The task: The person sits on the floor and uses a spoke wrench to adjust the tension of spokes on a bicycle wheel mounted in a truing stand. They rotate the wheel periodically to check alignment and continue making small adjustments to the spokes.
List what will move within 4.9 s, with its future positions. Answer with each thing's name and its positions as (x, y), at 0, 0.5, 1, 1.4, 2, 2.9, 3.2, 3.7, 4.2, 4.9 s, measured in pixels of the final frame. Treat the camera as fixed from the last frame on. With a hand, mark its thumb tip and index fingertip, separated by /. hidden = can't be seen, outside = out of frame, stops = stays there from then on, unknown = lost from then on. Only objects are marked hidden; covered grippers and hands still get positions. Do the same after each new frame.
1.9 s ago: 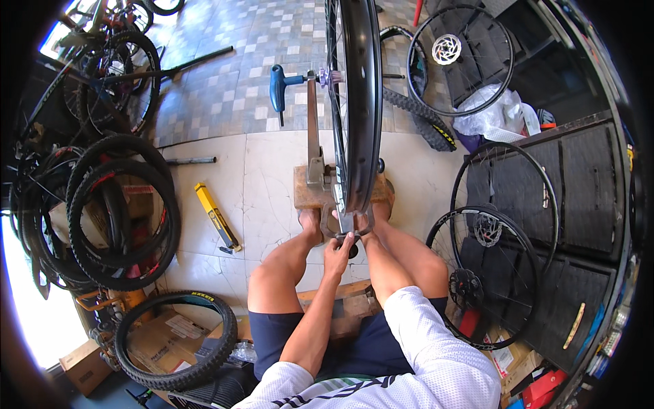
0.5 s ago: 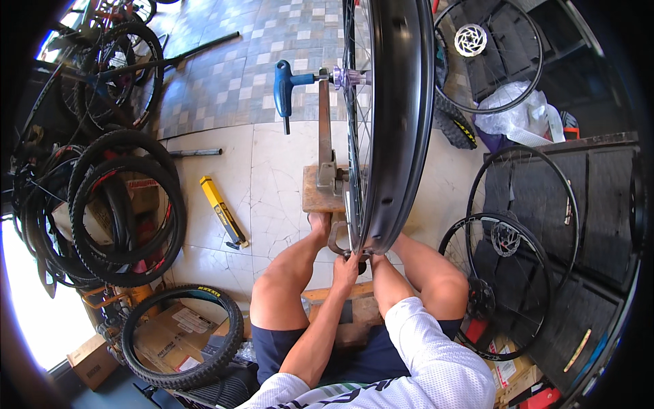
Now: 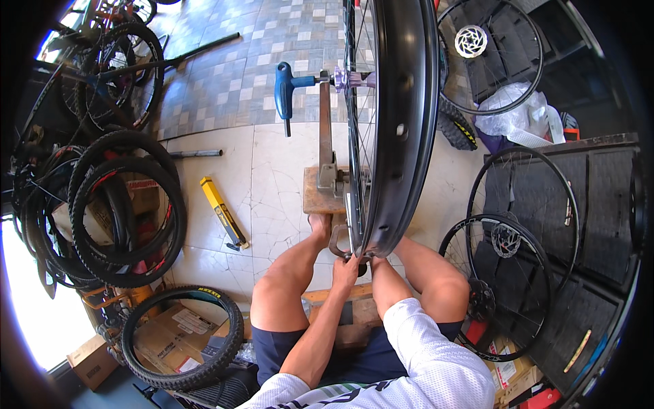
black bicycle wheel with purple hub: (388, 102) (388, 102) (388, 102) (388, 102) (388, 102) (388, 102) (388, 102) (388, 102) (388, 102) (353, 97)
left hand: (361, 248)/(361, 256) (361, 248)/(360, 258) (359, 248)/(350, 251) (359, 252)/(355, 256) (366, 254)/(361, 263) (364, 253)/(363, 257) (368, 253)/(368, 256) (369, 251)/(368, 256) (364, 249)/(352, 244) (319, 187)/(325, 176)
right hand: (346, 219)/(351, 214) (344, 221)/(351, 213) (341, 219)/(349, 209) (341, 220)/(353, 206) (347, 220)/(354, 213) (347, 227)/(346, 216) (347, 225)/(358, 209) (346, 225)/(361, 210) (371, 220)/(384, 212) (403, 202)/(402, 193)

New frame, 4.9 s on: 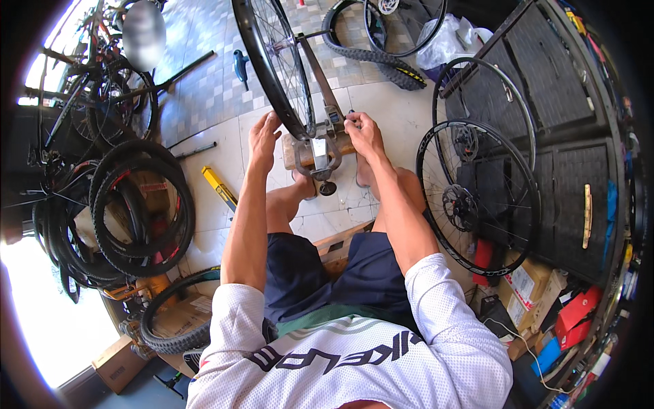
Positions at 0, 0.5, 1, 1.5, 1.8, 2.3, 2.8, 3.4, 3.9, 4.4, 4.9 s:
small spoke wrench: (355, 123) (352, 118) hidden hidden hidden hidden hidden (331, 105) (338, 111) (334, 107) (328, 110)
left hand: (272, 114)/(279, 111) (266, 97)/(283, 104) (237, 104)/(255, 112) (243, 129)/(257, 133) (240, 133)/(256, 138) (238, 132)/(255, 138) (243, 128)/(259, 136) (273, 106)/(287, 115) (221, 62)/(249, 66) (254, 104)/(267, 107) (272, 112)/(280, 118)
right hand: (347, 122)/(348, 118) (344, 114)/(345, 113) (340, 150)/(344, 151) (325, 169)/(328, 160) (328, 162)/(329, 158) (324, 158)/(330, 159) (329, 162)/(336, 159) (329, 107)/(329, 103) (335, 112)/(334, 109) (336, 107)/(335, 100) (327, 112)/(328, 108)

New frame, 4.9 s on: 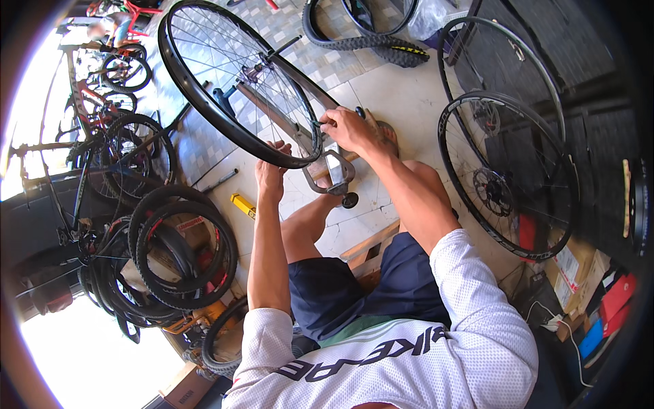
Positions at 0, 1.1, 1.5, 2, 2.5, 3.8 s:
small spoke wrench: (324, 123) (311, 141) (310, 141) (306, 143) stops
left hand: (267, 143)/(280, 144) (300, 136)/(305, 141) (302, 138)/(301, 147) (299, 130)/(301, 143) (292, 132)/(298, 131) (299, 140)/(300, 148)
right hand: (323, 126)/(324, 120) (308, 147)/(313, 142) (305, 147)/(311, 143) (303, 147)/(314, 137) (300, 147)/(301, 147) (302, 149)/(305, 137)

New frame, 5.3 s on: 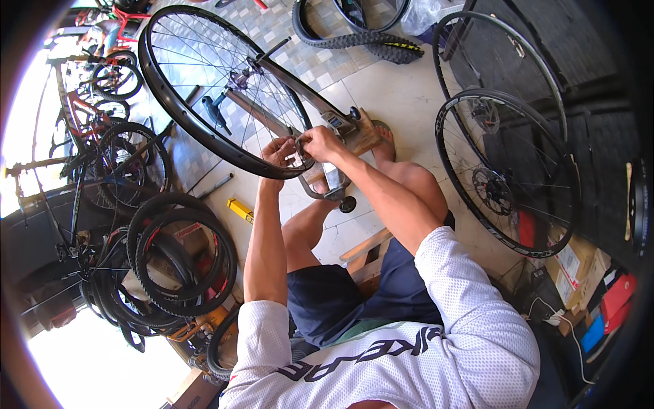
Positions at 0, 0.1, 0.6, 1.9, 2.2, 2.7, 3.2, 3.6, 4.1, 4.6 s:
left hand: (291, 139)/(290, 138) (291, 137)/(290, 136) (290, 138)/(295, 141) (294, 138)/(286, 152) (296, 132)/(288, 148) (291, 136)/(293, 139) (292, 137)/(293, 140) (297, 141)/(290, 149) stops
right hand: (300, 145)/(297, 143) (299, 143)/(297, 140) (297, 146)/(299, 141) (295, 150)/(306, 142) (291, 152)/(304, 143) (296, 142)/(302, 143) (298, 147)/(306, 143) (295, 153)/(301, 127) (295, 146)/(296, 126) (293, 150)/(297, 140)

